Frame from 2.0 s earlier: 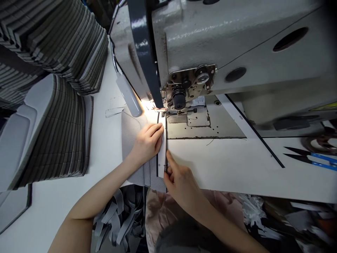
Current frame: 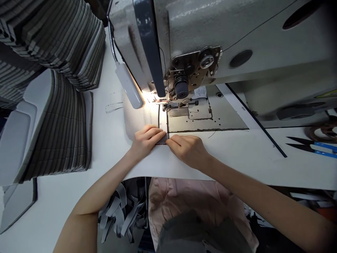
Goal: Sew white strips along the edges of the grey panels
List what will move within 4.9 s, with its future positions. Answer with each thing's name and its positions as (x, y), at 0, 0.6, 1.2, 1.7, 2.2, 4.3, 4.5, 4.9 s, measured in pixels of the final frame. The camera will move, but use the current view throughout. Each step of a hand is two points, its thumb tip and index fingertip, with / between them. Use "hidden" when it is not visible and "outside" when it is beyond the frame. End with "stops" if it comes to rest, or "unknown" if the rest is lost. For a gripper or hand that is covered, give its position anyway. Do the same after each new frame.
grey padded panel: (140, 121) (138, 117) (141, 105) (145, 103) (144, 102) hidden hidden hidden
white strip with black edge: (163, 118) (163, 113) (163, 111) hidden hidden hidden hidden hidden
grey padded panel: (18, 202) (18, 202) (18, 202) (18, 202) (18, 202) outside outside (142, 197)
black panel with orange trim: hidden hidden hidden hidden hidden (124, 183) (112, 202) (135, 137)
left hand: (162, 136)/(168, 134) (160, 131)/(169, 127) (159, 116)/(166, 116) (157, 114)/(164, 114) (156, 110)/(160, 109) outside outside (116, 133)/(123, 122)
right hand: (175, 139)/(174, 148) (175, 136)/(169, 140) (176, 125)/(171, 129) (175, 120)/(166, 116) (176, 122)/(166, 117) (113, 157)/(116, 141) (103, 161)/(108, 150) (128, 165)/(132, 151)

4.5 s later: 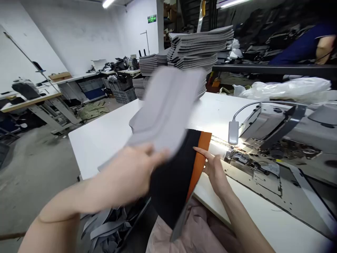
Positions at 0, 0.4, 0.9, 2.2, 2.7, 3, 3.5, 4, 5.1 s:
grey padded panel: (161, 116) (188, 200) (187, 204) (199, 191) (195, 192) (193, 190) (191, 190) (187, 191) (199, 188)
white strip with black edge: outside outside outside outside outside outside (319, 198) (308, 219) (228, 208)
black panel with orange trim: (179, 179) (216, 155) (175, 170) (185, 169) (193, 152) (195, 150) (196, 152) (193, 151) (201, 147)
left hand: (144, 166)/(165, 152) (211, 145)/(214, 142) (223, 157)/(221, 157) (230, 157)/(233, 160) (227, 161)/(233, 164) (227, 161)/(230, 163) (229, 161)/(235, 164) (227, 159)/(232, 162) (235, 164)/(236, 166)
right hand: (211, 152)/(195, 149) (200, 167)/(202, 162) (232, 179)/(223, 177) (234, 173)/(226, 178) (234, 172)/(227, 176) (239, 176)/(231, 177) outside (275, 198)/(265, 193) (235, 177)/(224, 170)

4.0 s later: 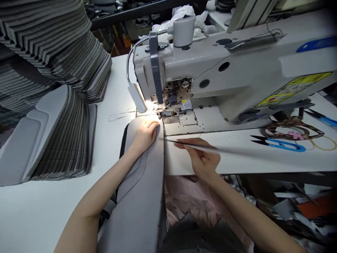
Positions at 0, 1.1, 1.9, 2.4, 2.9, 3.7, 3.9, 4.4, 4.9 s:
grey padded panel: (140, 186) (143, 177) (143, 177) (144, 169) (143, 162) (143, 152) (141, 146) (137, 137) (136, 131)
white strip with black edge: (203, 147) (167, 176) (165, 170) (165, 159) (164, 151) (162, 139) (162, 136) (162, 131) (162, 127)
black panel with orange trim: (123, 144) (126, 136) (126, 137) hidden hidden hidden hidden hidden hidden
left hand: (154, 128)/(160, 127) (160, 129)/(164, 128) (162, 128)/(163, 128) (162, 127)/(163, 130) (162, 128)/(164, 130) (162, 128)/(165, 128) (161, 125)/(163, 127) (161, 129)/(165, 128) (162, 128)/(163, 130)
right hand: (184, 146)/(179, 145) (164, 140)/(156, 140) (166, 158)/(163, 138) (167, 149)/(161, 134) (166, 153)/(163, 136) (166, 155)/(164, 139) (166, 159)/(166, 137) (165, 149)/(167, 129) (164, 144)/(168, 123)

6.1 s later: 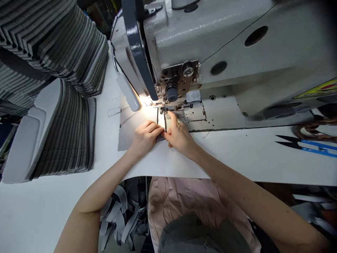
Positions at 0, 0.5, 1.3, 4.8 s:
grey padded panel: (133, 126) (134, 123) (133, 117) hidden
white strip with black edge: (162, 120) (162, 118) (160, 113) hidden
grey padded panel: (33, 126) (33, 126) (33, 126) (17, 142)
left hand: (158, 130)/(164, 131) (156, 129)/(166, 127) (155, 122)/(162, 120) (52, 163)/(53, 151)
right hand: (166, 133)/(166, 117) (174, 138)/(168, 139) (172, 124)/(164, 122) unknown

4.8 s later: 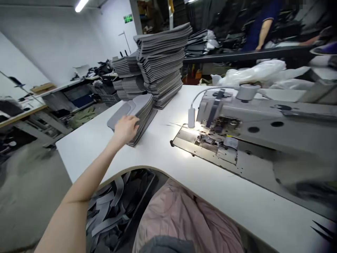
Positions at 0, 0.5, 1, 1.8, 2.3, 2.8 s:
grey padded panel: (131, 110) (130, 105) (160, 171) (168, 174) (173, 166) (172, 166)
orange strip: hidden (199, 182) (179, 186) (183, 191) (187, 188) (185, 188)
left hand: (138, 126)/(139, 122) (125, 119)/(128, 120) (173, 156)/(176, 159) (192, 141)/(190, 138) (198, 141)/(192, 135) (197, 138)/(194, 137)

